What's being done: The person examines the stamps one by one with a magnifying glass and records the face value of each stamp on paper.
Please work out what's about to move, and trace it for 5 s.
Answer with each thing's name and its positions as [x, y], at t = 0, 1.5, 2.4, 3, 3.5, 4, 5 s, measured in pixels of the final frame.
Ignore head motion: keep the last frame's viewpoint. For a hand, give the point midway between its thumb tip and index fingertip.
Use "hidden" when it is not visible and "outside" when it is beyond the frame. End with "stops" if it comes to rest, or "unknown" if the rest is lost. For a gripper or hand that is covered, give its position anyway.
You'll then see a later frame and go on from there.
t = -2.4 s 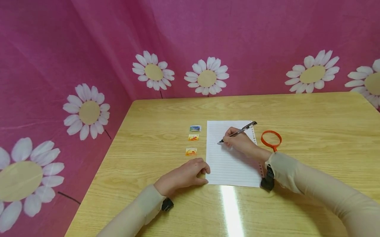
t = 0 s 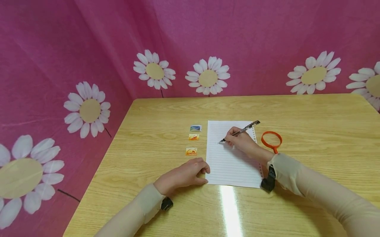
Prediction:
black pen: [240, 132] [257, 138] [285, 136] [301, 135] [316, 135] [325, 136] [343, 136]
right hand: [227, 137] [234, 137] [252, 135] [264, 135] [275, 134] [283, 135] [298, 130]

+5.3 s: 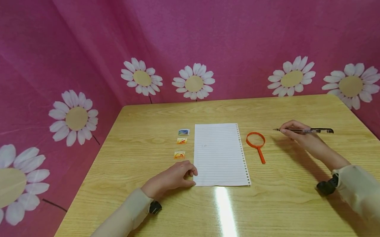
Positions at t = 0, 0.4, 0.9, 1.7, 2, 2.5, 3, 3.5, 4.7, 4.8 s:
black pen: [304, 130] [303, 135] [294, 145] [281, 153] [279, 152] [284, 153] [276, 145] stops
left hand: [198, 178] [198, 178] [198, 177] [197, 177] [197, 177] [187, 154] [180, 141] [180, 138] [182, 140] [182, 141]
right hand: [279, 130] [281, 129] [285, 127] [270, 135] [269, 135] [271, 133] [267, 141] [265, 152] stops

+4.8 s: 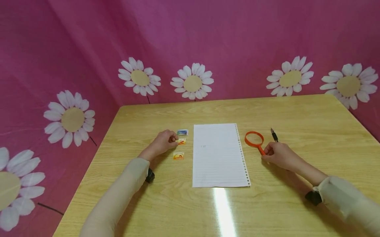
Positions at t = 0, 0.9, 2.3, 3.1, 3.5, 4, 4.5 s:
orange magnifying glass: [256, 143] [250, 138] [230, 136] [221, 137] [216, 138] [210, 137] [204, 139]
right hand: [263, 155] [261, 148] [242, 143] [233, 142] [229, 142] [223, 141] [217, 141]

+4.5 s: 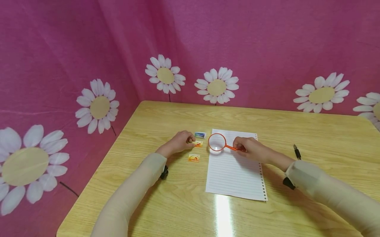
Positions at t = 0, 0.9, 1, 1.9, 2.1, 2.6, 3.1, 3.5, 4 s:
orange magnifying glass: [222, 144] [212, 144] [211, 145] [208, 145] [208, 145] [207, 145] [209, 146] [212, 146] [217, 146]
right hand: [237, 149] [227, 148] [226, 148] [222, 148] [222, 148] [222, 148] [224, 149] [227, 149] [232, 149]

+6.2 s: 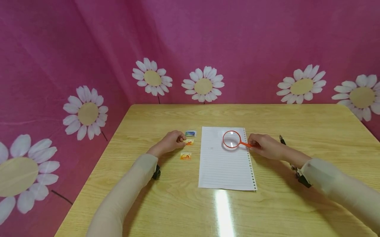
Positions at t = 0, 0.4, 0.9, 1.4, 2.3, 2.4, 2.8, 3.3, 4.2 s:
orange magnifying glass: [236, 141] [241, 141] [247, 142] [253, 143] [266, 145] stops
right hand: [249, 146] [252, 147] [259, 148] [265, 148] [277, 152] [278, 152] [279, 153] [278, 154] [271, 161]

